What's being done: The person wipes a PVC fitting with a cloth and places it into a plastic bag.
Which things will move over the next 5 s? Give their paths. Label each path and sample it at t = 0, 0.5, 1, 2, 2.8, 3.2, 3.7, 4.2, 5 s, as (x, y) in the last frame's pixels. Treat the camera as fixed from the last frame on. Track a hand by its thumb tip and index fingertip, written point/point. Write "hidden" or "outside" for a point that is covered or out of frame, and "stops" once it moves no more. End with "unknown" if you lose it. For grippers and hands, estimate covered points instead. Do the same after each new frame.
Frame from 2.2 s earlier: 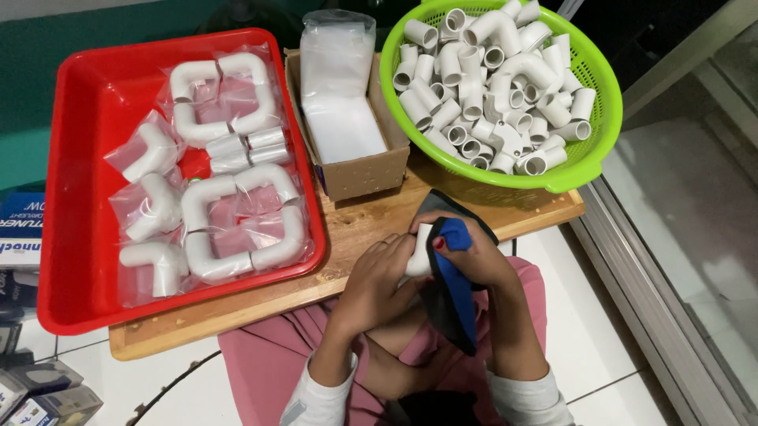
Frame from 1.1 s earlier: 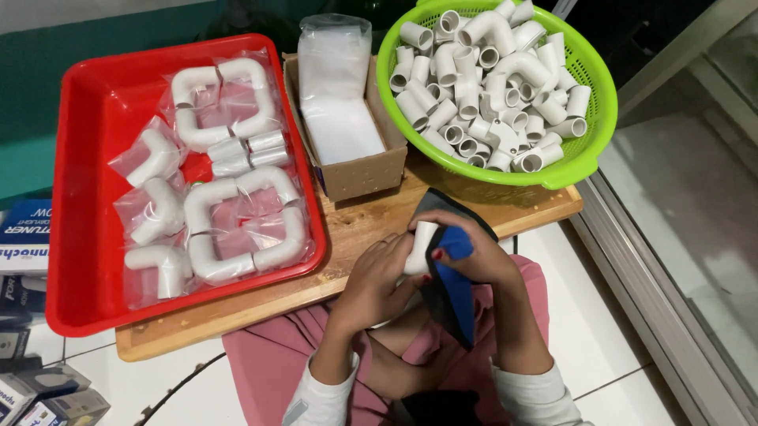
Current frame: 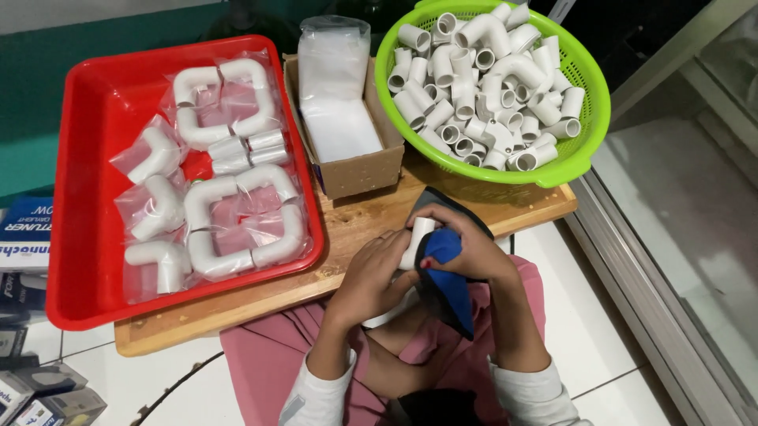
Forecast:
right hand: (414, 263)/(411, 217) (421, 252)/(410, 220) (425, 237)/(408, 220) (424, 230)/(405, 217) (415, 238)/(409, 215) (410, 259)/(405, 216) (410, 259)/(404, 216) (416, 250)/(406, 216) (419, 218)/(410, 227)

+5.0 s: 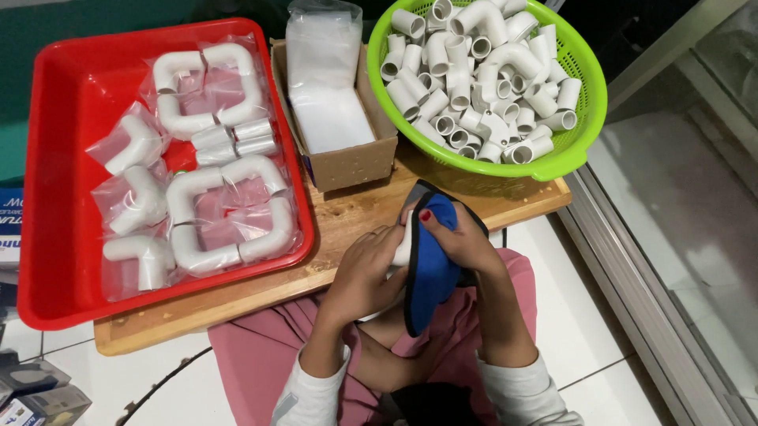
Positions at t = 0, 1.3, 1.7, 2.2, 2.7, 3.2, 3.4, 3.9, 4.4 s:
white PVC elbow fitting: (403, 244) (397, 242) (402, 237) (394, 220) (391, 231) (401, 223) (404, 227) (386, 223) (379, 226)
left hand: (414, 273)/(409, 242) (403, 273)/(408, 239) (408, 276)/(407, 244) (394, 237)/(388, 203) (370, 229)/(403, 216) (404, 248)/(395, 217) (393, 234)/(395, 217) (371, 226)/(381, 199) (348, 215)/(379, 197)
right hand: (416, 213)/(406, 222) (403, 241)/(401, 220) (405, 253)/(402, 215) (426, 232)/(421, 219) (464, 208)/(434, 218) (460, 226)/(447, 219) (438, 223)/(442, 216) (458, 211)/(437, 216) (486, 198)/(437, 212)

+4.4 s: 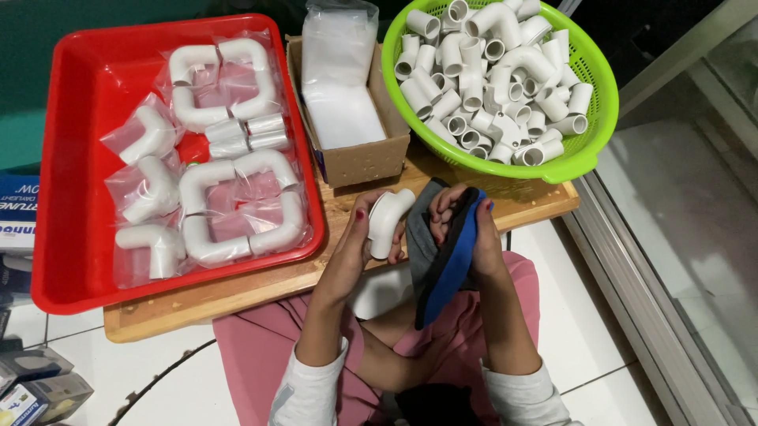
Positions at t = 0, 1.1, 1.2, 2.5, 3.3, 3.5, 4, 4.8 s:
white PVC elbow fitting: (387, 221) (408, 219) (409, 221) (411, 215) (411, 233) (416, 218) (417, 219) (414, 233)
left hand: (358, 209)/(388, 193) (412, 246)/(406, 196) (411, 247)/(408, 198) (398, 257)/(413, 201) (412, 261)/(418, 210) (411, 256)/(415, 209) (414, 253)/(421, 207) (413, 257)/(419, 215)
right hand: (495, 195)/(445, 208) (436, 236)/(440, 229) (436, 234)/(434, 230) (403, 239)/(409, 202) (427, 216)/(413, 207) (407, 248)/(410, 207) (408, 244)/(412, 206) (426, 221)/(415, 210)

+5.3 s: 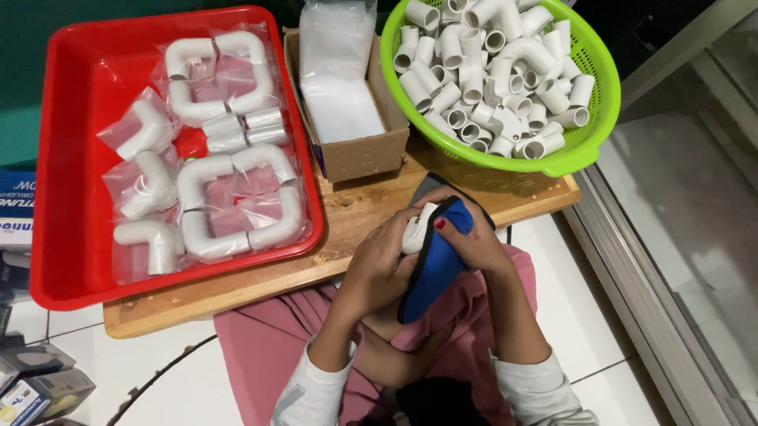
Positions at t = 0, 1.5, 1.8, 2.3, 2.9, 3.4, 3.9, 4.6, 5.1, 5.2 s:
left hand: (414, 256)/(421, 211) (410, 258)/(422, 216) (408, 254)/(422, 213) (409, 252)/(422, 214) (410, 260)/(423, 220) (406, 258)/(421, 214) (409, 252)/(422, 213) (410, 262)/(422, 219) (416, 255)/(421, 210) (411, 235)/(405, 210)
right hand: (430, 221)/(416, 207) (434, 207)/(418, 209) (409, 235)/(412, 208) (411, 239)/(415, 210) (426, 216)/(418, 213) (409, 229)/(418, 211) (411, 227)/(415, 207) (433, 217)/(420, 211) (437, 209)/(418, 208) (433, 220)/(422, 208)

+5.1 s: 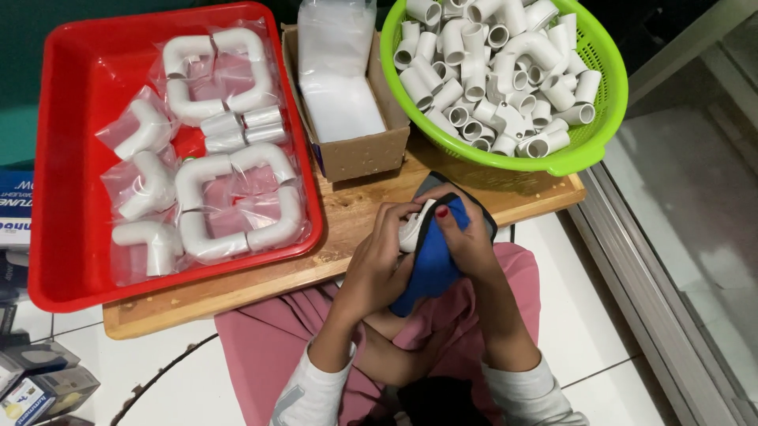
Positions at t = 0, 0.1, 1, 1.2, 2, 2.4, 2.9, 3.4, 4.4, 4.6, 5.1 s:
left hand: (416, 253)/(421, 206) (410, 233)/(404, 207) (403, 228)/(411, 200) (399, 224)/(402, 199) (407, 229)/(416, 203) (400, 224)/(410, 203) (399, 223)/(407, 204) (401, 223)/(409, 203) (404, 225)/(409, 205) (406, 226)/(411, 205) (395, 218)/(406, 212)
right hand: (438, 205)/(418, 205) (434, 216)/(423, 204) (428, 208)/(422, 210) (439, 217)/(428, 206) (421, 213)/(423, 215) (418, 228)/(422, 204) (433, 218)/(424, 209) (427, 229)/(426, 207) (441, 215)/(427, 211) (422, 224)/(425, 207) (413, 232)/(417, 206)

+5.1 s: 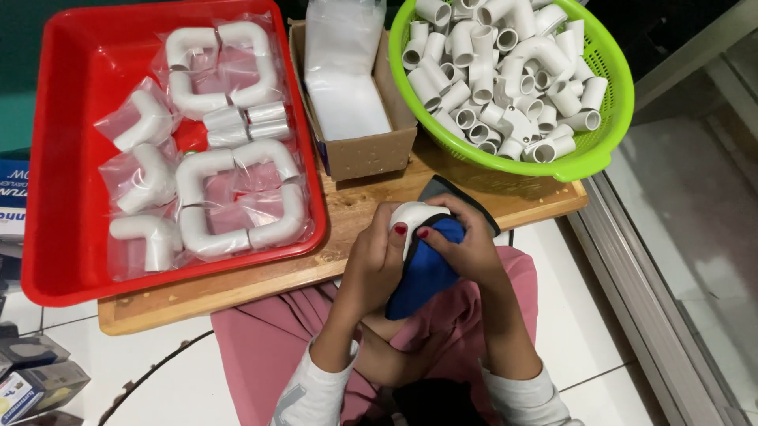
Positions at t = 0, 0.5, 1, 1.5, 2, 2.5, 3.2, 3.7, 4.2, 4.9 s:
left hand: (402, 219)/(412, 212) (418, 217)/(420, 213) (406, 217)/(413, 224) (404, 216)/(414, 228) (413, 225)/(414, 221) (406, 216)/(411, 224) (415, 218)/(413, 223) (411, 213)/(412, 220) (419, 222)/(416, 222) (425, 227)/(418, 219)
right hand: (418, 233)/(422, 207) (426, 216)/(416, 198) (424, 217)/(417, 207) (418, 214)/(419, 211) (418, 218)/(424, 216) (429, 214)/(418, 208) (441, 207)/(418, 208) (440, 213)/(419, 206) (426, 209)/(417, 207) (440, 211)/(420, 208)

